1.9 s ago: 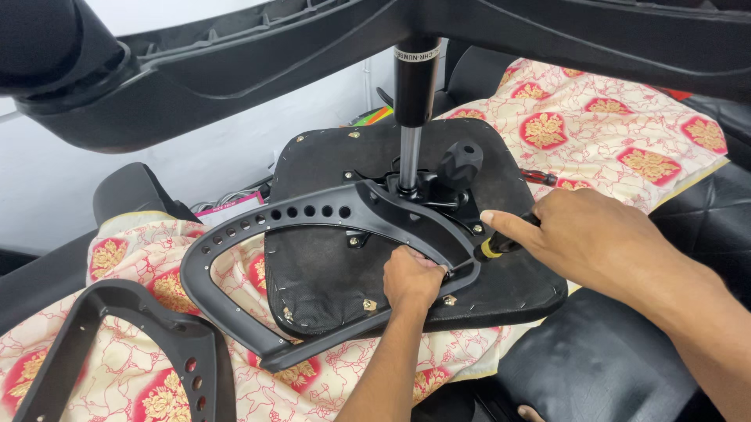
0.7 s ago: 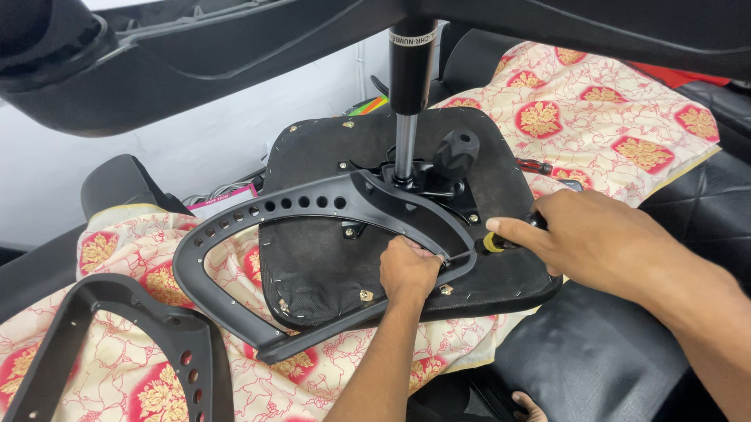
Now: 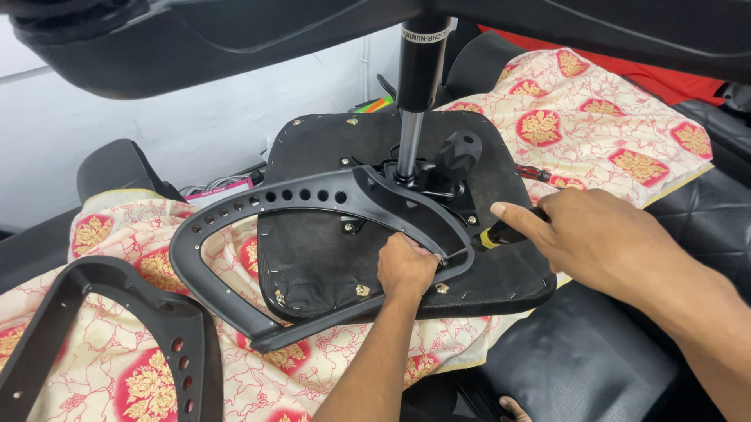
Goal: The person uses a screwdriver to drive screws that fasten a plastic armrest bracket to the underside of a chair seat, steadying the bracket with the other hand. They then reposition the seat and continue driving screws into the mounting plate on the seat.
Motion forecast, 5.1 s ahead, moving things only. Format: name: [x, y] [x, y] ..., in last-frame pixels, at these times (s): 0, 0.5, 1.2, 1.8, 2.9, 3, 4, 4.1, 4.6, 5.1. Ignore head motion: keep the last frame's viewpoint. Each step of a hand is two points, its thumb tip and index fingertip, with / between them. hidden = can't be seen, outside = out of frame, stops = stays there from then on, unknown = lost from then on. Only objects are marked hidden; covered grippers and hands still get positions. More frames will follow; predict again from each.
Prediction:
black and yellow screwdriver: [493, 237] [492, 240] [489, 242] [489, 242] [497, 245] [494, 245] [493, 261] [484, 256] [474, 246] [457, 245]
black plastic armrest frame with holes: [354, 200] [352, 199] [351, 199] [354, 200] [353, 201] [350, 195] [365, 216] stops
left hand: [439, 258]/[424, 253] [438, 257]/[425, 253] [436, 257]/[425, 254] [437, 258]/[425, 255] [435, 253]/[418, 249] [421, 241]/[401, 235] [416, 259]/[409, 256] [419, 260]/[413, 257] [421, 271]/[409, 257] [423, 273]/[412, 262]
right hand: [515, 220]/[560, 247] [503, 242]/[514, 227] [491, 243]/[513, 203] [501, 230]/[556, 249] [499, 231]/[556, 268] [499, 236]/[536, 252] [485, 258]/[499, 250] [482, 252]/[495, 239] [481, 242]/[493, 230] [471, 241]/[481, 237]

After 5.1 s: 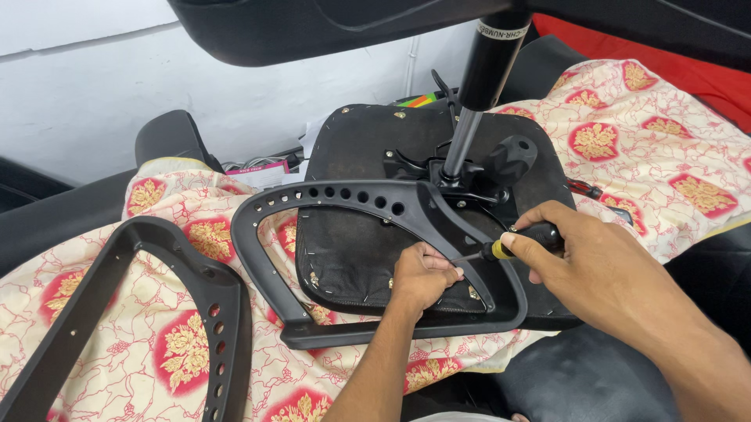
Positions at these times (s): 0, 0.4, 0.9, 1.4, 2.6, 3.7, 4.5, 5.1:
right hand: [518, 246]/[527, 243] [519, 242]/[533, 237] [520, 246]/[518, 223] [529, 244]/[531, 225] [525, 254]/[545, 238] [525, 256]/[572, 258] [528, 260]/[552, 235] [520, 246]/[567, 265]

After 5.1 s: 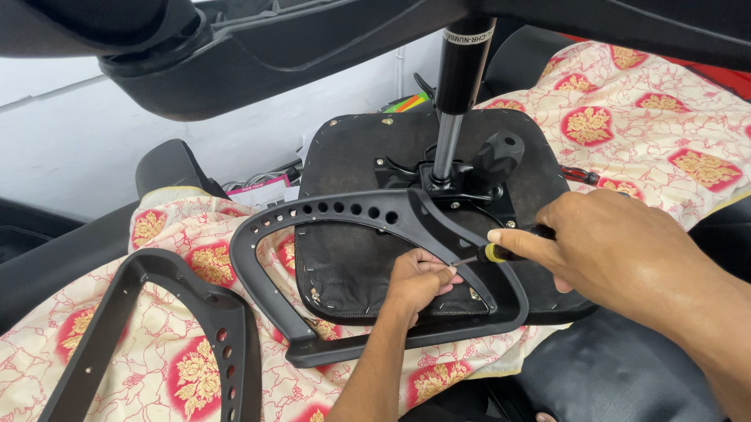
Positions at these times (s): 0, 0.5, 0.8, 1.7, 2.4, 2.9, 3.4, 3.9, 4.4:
black and yellow screwdriver: [496, 252] [494, 247] [495, 245] [495, 243] [503, 244] [501, 241] [504, 239] [501, 242] [499, 243]
right hand: [508, 246]/[557, 260] [510, 258]/[555, 255] [537, 258]/[511, 227] [516, 242]/[572, 251] [521, 240]/[583, 249] [522, 236]/[577, 238] [521, 236]/[543, 209] [505, 243]/[520, 208] [517, 252]/[530, 223]

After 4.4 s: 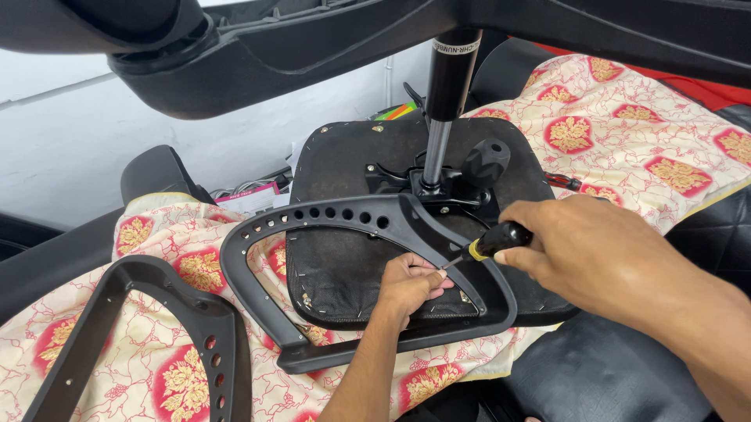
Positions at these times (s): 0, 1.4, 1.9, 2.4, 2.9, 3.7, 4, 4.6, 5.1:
black and yellow screwdriver: [482, 247] [479, 249] [518, 269] [545, 255] [454, 231] [453, 231] [442, 237] stops
black plastic armrest frame with holes: [393, 226] [387, 225] [390, 229] [419, 235] stops
left hand: [441, 274]/[437, 268] [419, 261]/[412, 254] [355, 226]/[356, 231] [387, 233]/[381, 240] [394, 239]/[404, 250] [398, 242]/[406, 249] [406, 251]/[408, 248] [408, 249]/[408, 251] [404, 250]/[403, 251]
right hand: [499, 255]/[512, 228] [487, 245]/[547, 254] [532, 261]/[552, 253] [571, 256]/[588, 243] [471, 232]/[481, 204] [466, 239]/[471, 206] [447, 234]/[489, 230] [451, 255]/[489, 251] [450, 250]/[495, 252]

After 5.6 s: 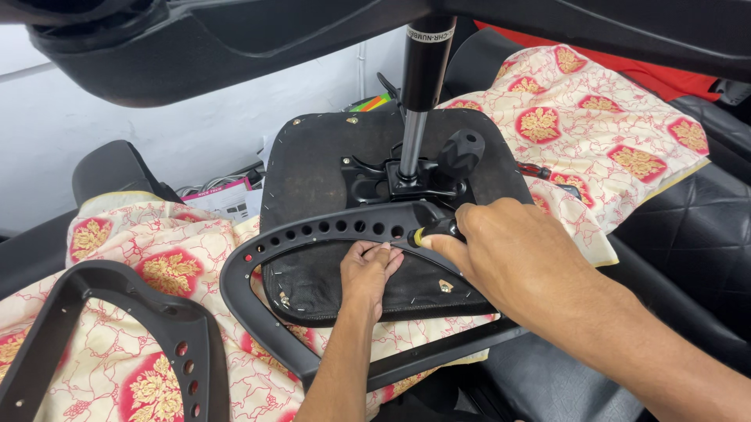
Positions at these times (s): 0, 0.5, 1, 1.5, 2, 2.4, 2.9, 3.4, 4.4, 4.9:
right hand: [427, 244]/[474, 247] [435, 250]/[457, 235] [427, 242]/[446, 230] [422, 241]/[432, 222] [416, 234]/[435, 212] [436, 246]/[452, 220] [419, 241]/[439, 217] [430, 252]/[455, 238] [422, 251]/[433, 225] [424, 246]/[446, 230]

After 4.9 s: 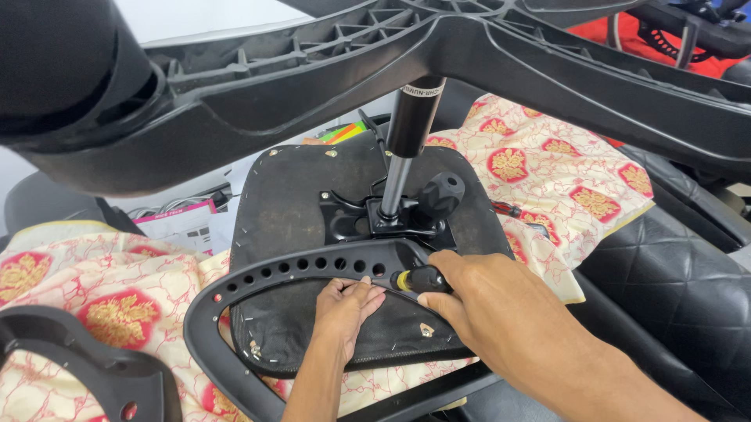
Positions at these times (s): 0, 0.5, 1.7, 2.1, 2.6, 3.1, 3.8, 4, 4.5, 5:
right hand: [421, 301]/[441, 282] [426, 298]/[452, 287] [420, 301]/[473, 310] [449, 303]/[415, 275] [436, 299]/[482, 298] [428, 296]/[466, 294] [423, 302]/[441, 293] [422, 301]/[461, 297] [420, 283]/[465, 283] [409, 287]/[427, 259]

